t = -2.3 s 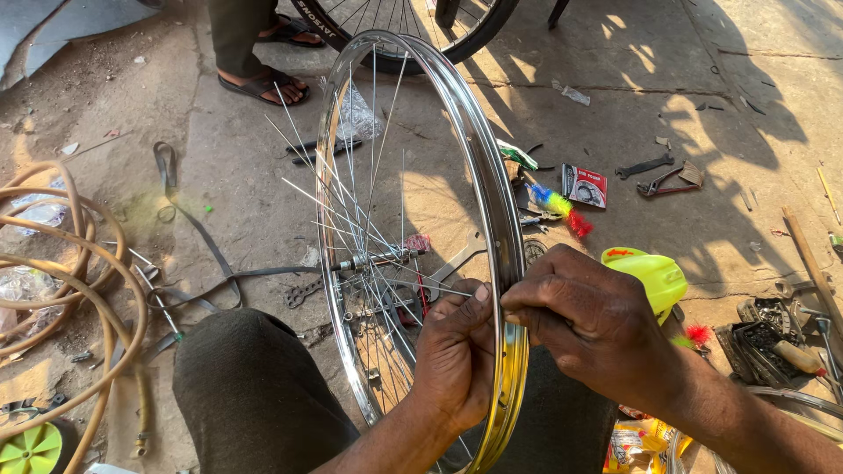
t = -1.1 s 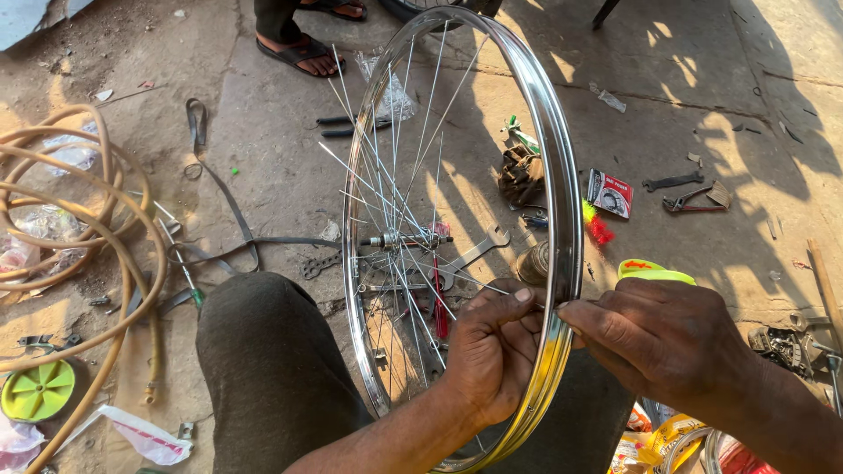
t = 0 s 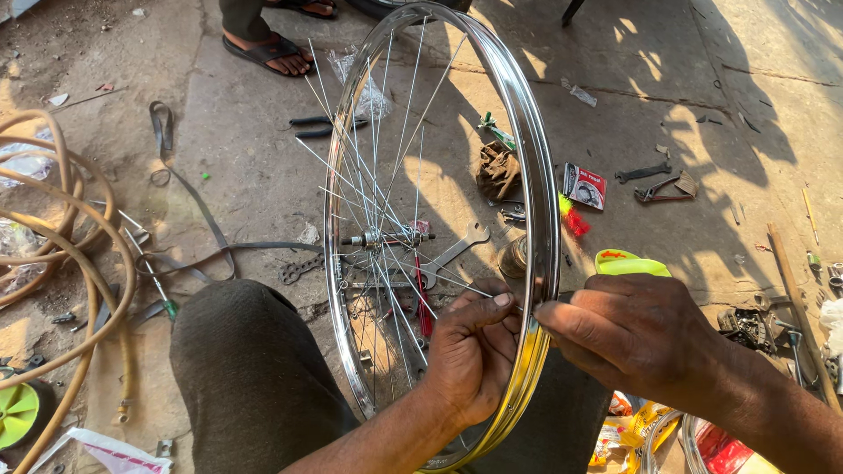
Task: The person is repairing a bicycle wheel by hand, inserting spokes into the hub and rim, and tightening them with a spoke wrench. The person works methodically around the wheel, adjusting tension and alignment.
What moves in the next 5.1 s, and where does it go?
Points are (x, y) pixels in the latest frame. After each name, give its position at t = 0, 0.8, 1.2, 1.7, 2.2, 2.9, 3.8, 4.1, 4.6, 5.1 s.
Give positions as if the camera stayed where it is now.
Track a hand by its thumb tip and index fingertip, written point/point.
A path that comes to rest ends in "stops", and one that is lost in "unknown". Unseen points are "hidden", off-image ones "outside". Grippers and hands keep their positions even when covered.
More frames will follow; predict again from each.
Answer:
chrome spoked bicycle wheel: (415, 237) (413, 235) (412, 238) (410, 240) (411, 242) (436, 221) (436, 225) stops
left hand: (502, 298)/(508, 294) (510, 313)/(511, 296) (508, 318)/(507, 296) (511, 319)/(512, 300) (516, 310)/(514, 297) (517, 318)/(525, 309) (531, 302)/(546, 318) (530, 310)/(535, 296) (401, 186)/(396, 180) (405, 187)/(398, 167)
right hand: (555, 339)/(555, 318) (552, 343)/(554, 318) (554, 345)/(554, 316) (550, 349)/(550, 321) (551, 347)/(551, 323) (549, 348)/(553, 324) (574, 293)/(593, 252) (555, 200)/(565, 169) (541, 218)/(557, 176) (539, 216)/(551, 187)

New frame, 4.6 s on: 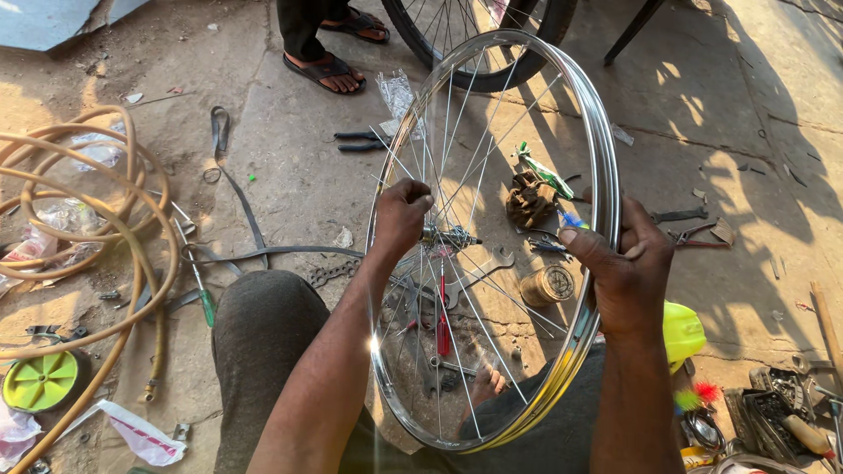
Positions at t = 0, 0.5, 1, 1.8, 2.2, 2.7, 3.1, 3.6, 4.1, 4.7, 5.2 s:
chrome spoked bicycle wheel: (468, 238) (467, 240) (471, 239) (475, 234) (466, 231) (465, 233) (459, 236) (458, 227) (468, 233) (476, 223) (468, 221)
left hand: (433, 199)/(428, 193) (437, 200)/(432, 181) (509, 203)/(507, 197) (473, 229)/(467, 231) (467, 261)/(465, 261) (500, 231)/(488, 235) (502, 245)/(490, 245) (499, 246)/(487, 241) (438, 191)/(446, 192) (506, 252)/(503, 251) (518, 254)/(501, 260)
right hand: (567, 238)/(586, 201) (565, 236)/(580, 211) (562, 238)/(573, 206) (562, 237)/(576, 202) (558, 235)/(572, 198) (569, 259)/(595, 204) (563, 296)/(604, 281) (558, 285)/(567, 276) (552, 304)/(552, 296) (554, 295)/(554, 289) (570, 252)/(571, 252)

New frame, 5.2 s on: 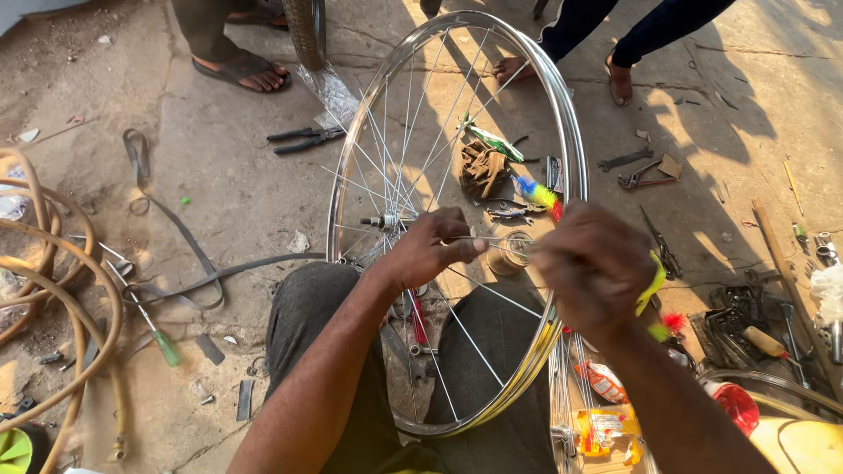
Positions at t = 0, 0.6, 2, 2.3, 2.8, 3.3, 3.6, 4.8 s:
left hand: (484, 247)/(469, 253) (496, 252)/(486, 244) (471, 236)/(478, 225) (464, 239)/(474, 228) (400, 257)/(386, 253) (407, 259)/(398, 260) (423, 251)/(415, 243) (484, 239)/(483, 247)
right hand: (530, 250)/(531, 249) (541, 216)/(542, 210) (499, 254)/(543, 226) (491, 258)/(504, 227) (479, 261)/(482, 248) (479, 263)/(487, 252) (474, 271)/(479, 254) (505, 274)/(519, 243)

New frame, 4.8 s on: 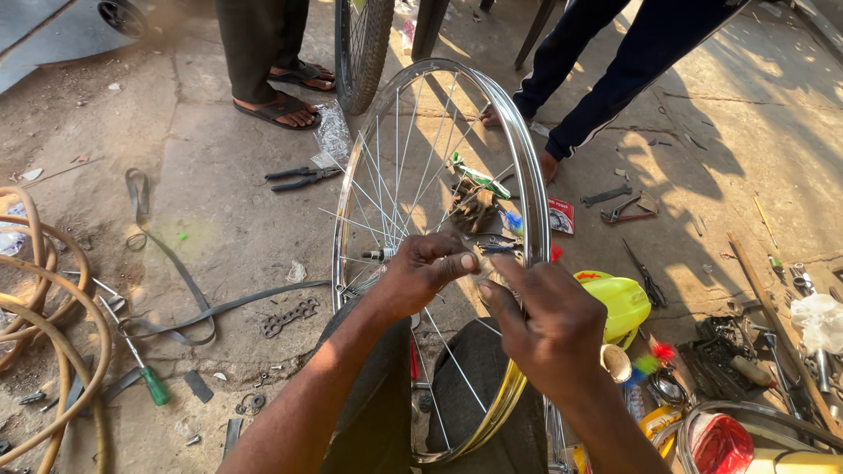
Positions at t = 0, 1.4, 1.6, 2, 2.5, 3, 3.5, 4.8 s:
chrome spoked bicycle wheel: (421, 255) (455, 262) (469, 264) (487, 269) (504, 292) stops
left hand: (472, 263)/(472, 272) (539, 325)/(556, 339) (563, 327)/(571, 347) (585, 340)/(593, 364) (609, 376)/(605, 394) (607, 371)/(605, 392) (606, 372)/(602, 394) (610, 384)/(612, 398)
right hand: (492, 295)/(503, 265) (638, 323)/(620, 327) (629, 343)/(615, 328) (643, 386)/(638, 367) (643, 406)/(639, 385) (613, 409)/(619, 394) (613, 404)/(620, 387) (618, 414)/(630, 401)

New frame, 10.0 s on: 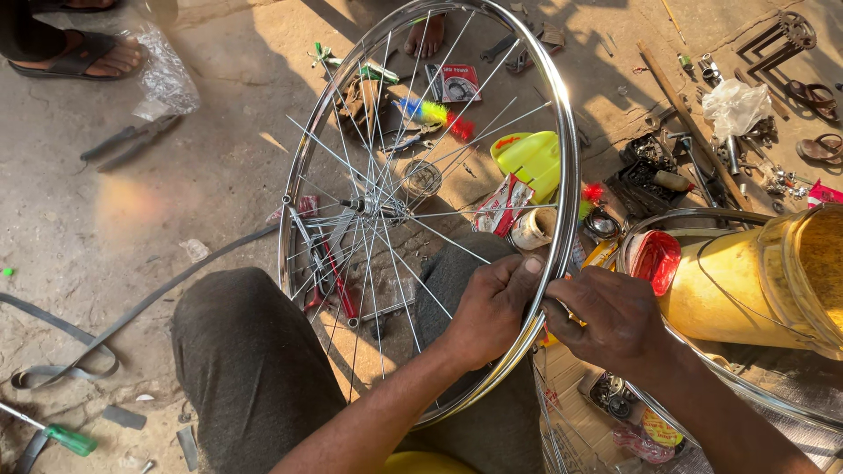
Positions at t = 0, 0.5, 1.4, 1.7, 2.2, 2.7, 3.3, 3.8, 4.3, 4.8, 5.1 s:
chrome spoked bicycle wheel: (399, 208) (396, 214) (409, 211) (403, 211) (411, 214) (412, 212) (412, 214) (412, 222) (418, 223) (412, 218) (404, 219)
left hand: (536, 268)/(547, 292) (533, 276)/(541, 282) (522, 266)/(531, 285) (514, 267)/(528, 296) (510, 308)/(520, 318) (500, 320)/(474, 305) (521, 236)/(535, 258) (514, 246)/(524, 271) (516, 252)/(530, 275) (520, 252)/(533, 272) (526, 251)/(534, 275)
right hand: (543, 300)/(553, 286) (552, 301)/(560, 290) (573, 291)/(561, 290) (589, 275)/(582, 264) (605, 214)/(592, 208) (605, 192)/(593, 196) (582, 230)/(569, 223) (560, 286)/(553, 262) (539, 295)/(538, 277) (537, 286)/(539, 272) (541, 279)/(548, 266)

